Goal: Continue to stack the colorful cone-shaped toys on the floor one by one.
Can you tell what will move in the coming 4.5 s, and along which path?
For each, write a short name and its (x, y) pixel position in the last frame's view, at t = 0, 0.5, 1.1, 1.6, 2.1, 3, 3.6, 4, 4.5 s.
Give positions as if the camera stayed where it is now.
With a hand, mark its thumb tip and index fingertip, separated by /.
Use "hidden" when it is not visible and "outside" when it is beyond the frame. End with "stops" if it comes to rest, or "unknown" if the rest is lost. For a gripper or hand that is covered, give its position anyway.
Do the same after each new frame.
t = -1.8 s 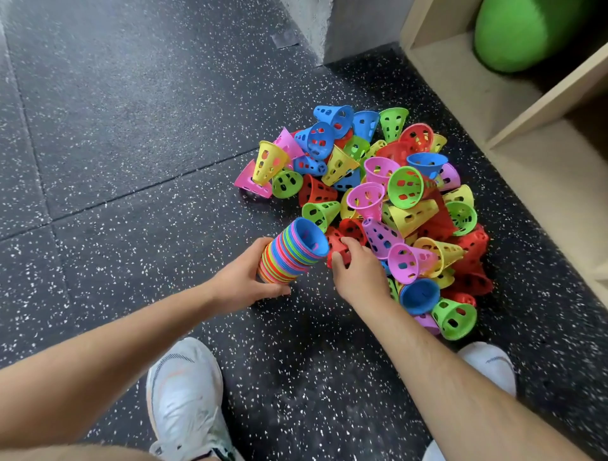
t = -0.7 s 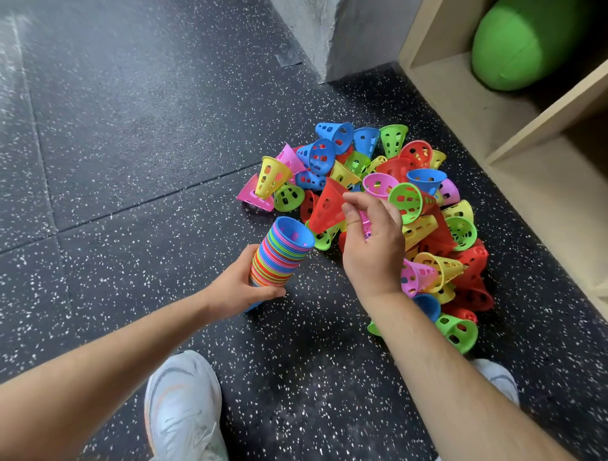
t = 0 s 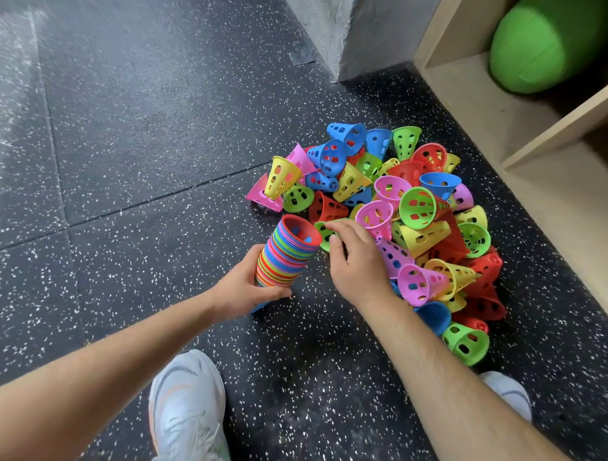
tall stack of multicolored cones: (285, 257) (281, 254) (273, 251) (265, 245) (252, 219) (254, 221) (256, 223) (239, 219) (233, 221)
red plastic cone: (300, 231) (296, 229) (286, 223) hidden hidden hidden hidden hidden hidden
green plastic cone: (325, 235) (329, 238) (328, 195) (269, 213) (257, 190) (262, 192) (265, 202) hidden hidden
yellow plastic cone: (281, 177) (281, 177) (281, 177) (281, 177) (281, 177) (305, 194) (273, 186) (249, 191) (239, 194)
left hand: (290, 295)/(277, 254) (285, 293)/(273, 255) (283, 289)/(268, 254) (273, 279)/(258, 245) (258, 257)/(242, 221) (259, 257)/(244, 221) (262, 259)/(247, 222) (253, 254)/(233, 220) (245, 258)/(225, 225)
right hand: (335, 235)/(327, 223) (323, 251)/(337, 226) (324, 197)/(351, 178) (268, 230)/(283, 200) (287, 165)/(293, 154) (330, 194)/(324, 192) (293, 192)/(288, 188) (278, 190)/(268, 180) (259, 204)/(250, 198)

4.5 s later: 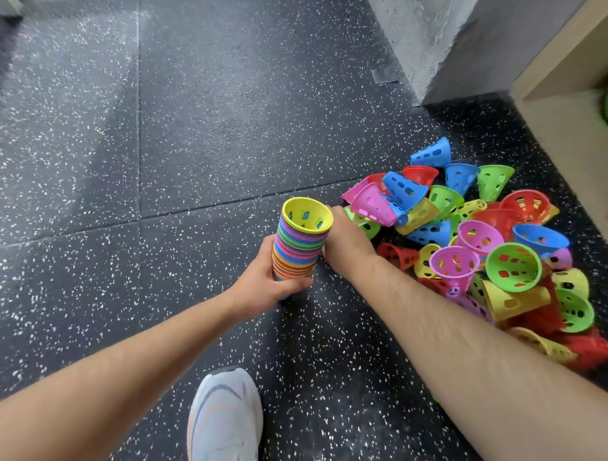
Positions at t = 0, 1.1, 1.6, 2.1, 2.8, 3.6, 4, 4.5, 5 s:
tall stack of multicolored cones: (298, 243) (315, 246) (313, 243) (313, 243) (324, 253) (292, 236) (307, 244) (334, 270) (345, 273)
pink plastic cone: (373, 203) (373, 203) (373, 203) (380, 203) (362, 234) (300, 201) (324, 214) hidden hidden
green plastic cone: (364, 222) (364, 222) (364, 222) (364, 222) (364, 222) (364, 222) (386, 228) (379, 242) (377, 263)
left hand: (305, 284)/(289, 245) (316, 286)/(306, 244) (319, 286)/(305, 242) (312, 287)/(303, 246) (327, 296)/(316, 248) (306, 278)/(287, 240) (314, 288)/(299, 245) (328, 311)/(323, 259) (332, 314)/(329, 259)
right hand: (329, 231)/(319, 222) (358, 226)/(351, 221) (365, 198)/(361, 172) (387, 201)/(386, 199) (356, 240)/(351, 243) (332, 247)/(343, 222) (368, 238)/(397, 225) (364, 255)/(389, 221) (401, 279)/(395, 266)

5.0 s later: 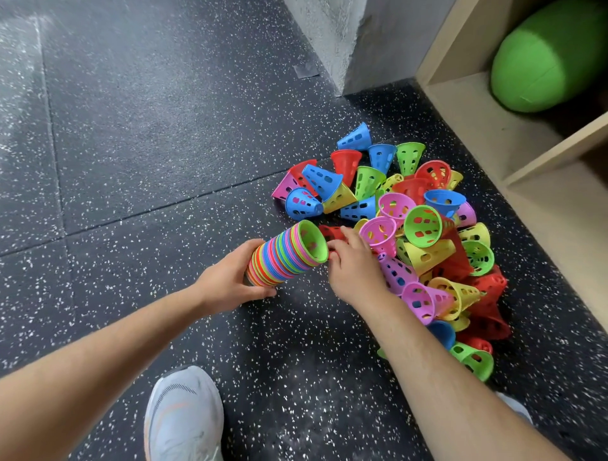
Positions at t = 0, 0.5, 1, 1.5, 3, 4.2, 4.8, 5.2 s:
tall stack of multicolored cones: (284, 256) (280, 249) (263, 235) (264, 236) (262, 231) (274, 242) (301, 275) (317, 309)
green plastic cone: (312, 241) (305, 231) (278, 206) hidden hidden hidden hidden hidden
red plastic cone: (332, 234) (334, 222) (309, 198) (282, 208) hidden hidden hidden hidden
blue plastic cone: (303, 203) (303, 203) (303, 203) (303, 203) (281, 200) (299, 218) hidden hidden
pink plastic cone: (285, 187) (285, 187) (285, 187) (285, 187) (285, 187) (352, 206) (326, 252) (350, 301)
left hand: (275, 296)/(268, 245) (275, 289)/(266, 242) (262, 279)/(253, 238) (262, 280)/(252, 237) (267, 273)/(251, 235) (271, 284)/(262, 242) (296, 319)/(290, 270) (297, 345)/(299, 291)
right hand: (334, 253)/(330, 243) (322, 236)/(341, 215) (315, 200)/(326, 181) (313, 209)/(311, 196) (301, 202)/(293, 199) (343, 208)/(364, 197) (340, 250)/(338, 238) (352, 333)/(355, 331)

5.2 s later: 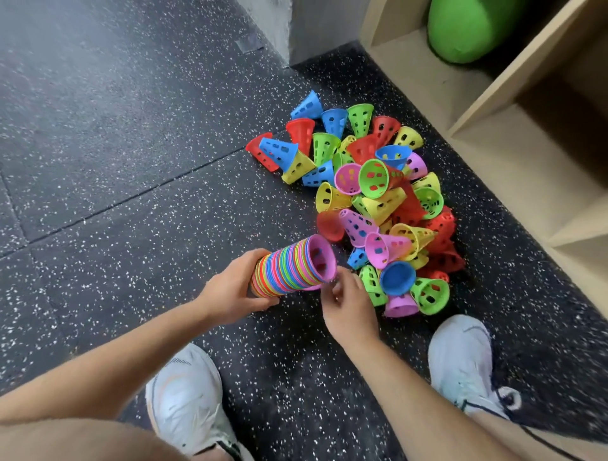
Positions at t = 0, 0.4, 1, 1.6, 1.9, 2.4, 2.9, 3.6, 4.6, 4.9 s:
tall stack of multicolored cones: (290, 268) (282, 253) (267, 237) (264, 236) (255, 224) (251, 223) (237, 223) (239, 226) (241, 235) (243, 235)
pink plastic cone: (321, 258) (305, 237) (284, 213) hidden hidden hidden hidden hidden hidden hidden
pink plastic cone: (312, 286) (301, 275) (340, 186) (280, 200) (263, 185) (256, 177) (233, 172) hidden hidden hidden
blue plastic cone: (279, 152) (279, 152) (279, 152) (279, 152) (279, 152) (278, 150) (271, 162) (238, 170) (250, 195) (251, 195)
red plastic cone: (261, 151) (261, 151) (261, 151) (261, 151) (261, 151) (261, 151) (261, 151) (261, 151) (288, 215) (290, 182)
left hand: (276, 302)/(271, 254) (275, 292)/(266, 248) (271, 279)/(256, 240) (270, 276)/(254, 237) (264, 265)/(247, 233) (260, 260)/(242, 230) (249, 256)/(229, 230) (252, 259)/(229, 232) (253, 272)/(232, 241) (254, 272)/(233, 241)
right hand: (324, 283)/(326, 280) (297, 295)/(299, 276) (327, 201)/(362, 181) (275, 212)/(286, 194) (289, 183)/(292, 177) (290, 141)/(305, 147) (289, 154)/(287, 159) (259, 167)/(251, 166) (300, 203)/(287, 198) (306, 170)/(302, 166)

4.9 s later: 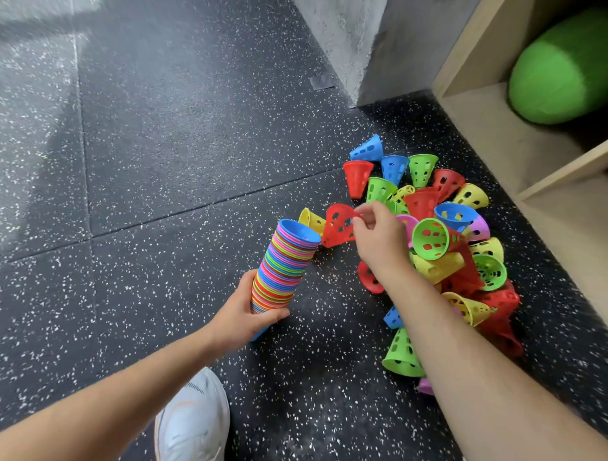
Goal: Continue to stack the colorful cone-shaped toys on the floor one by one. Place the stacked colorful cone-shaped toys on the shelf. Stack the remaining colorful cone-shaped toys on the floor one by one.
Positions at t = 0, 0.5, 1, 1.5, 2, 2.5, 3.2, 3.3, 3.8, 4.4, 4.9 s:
tall stack of multicolored cones: (282, 272) (285, 276) (281, 262) outside hidden hidden hidden hidden hidden hidden hidden
red plastic cone: (339, 225) (305, 237) (300, 218) hidden hidden hidden hidden hidden hidden hidden hidden
left hand: (285, 313)/(271, 276) (288, 320)/(273, 280) (284, 307)/(271, 270) (421, 66)/(350, 31) unknown
right hand: (359, 218)/(356, 213) (319, 232)/(314, 239) (297, 223)/(301, 210) outside unknown

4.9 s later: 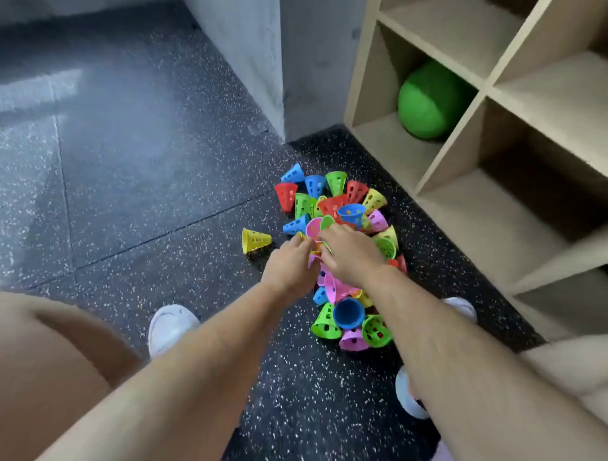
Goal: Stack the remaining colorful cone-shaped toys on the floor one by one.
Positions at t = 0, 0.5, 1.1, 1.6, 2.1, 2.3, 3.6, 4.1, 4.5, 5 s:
pink plastic cone: (339, 287) (339, 287) (319, 275) (302, 268) (304, 264) (300, 262) hidden (297, 315) (299, 311) (288, 319)
green plastic cone: (328, 223) (328, 223) (328, 223) (328, 223) (335, 229) (338, 222) (306, 321) (305, 314) (309, 309) hidden
blue plastic cone: (349, 313) (349, 313) (349, 313) (349, 313) (349, 313) (349, 313) (342, 326) (342, 302) (324, 294) (300, 312)
left hand: (316, 260)/(313, 250) (345, 303)/(332, 271) (333, 286)/(313, 260) (319, 273)/(295, 259) (324, 275)/(298, 254) (322, 274)/(298, 249) (316, 344)/(307, 306) (319, 335)/(303, 299) (328, 329)/(310, 299) (310, 333)/(294, 304)
right hand: (323, 245)/(322, 239) (350, 294)/(344, 280) (332, 296)/(322, 257) (333, 267)/(325, 248) (325, 246)/(345, 222) (324, 232)/(348, 215) (351, 325)/(342, 316) (331, 309)/(347, 296) (310, 299)/(325, 276) (322, 321)/(318, 320)

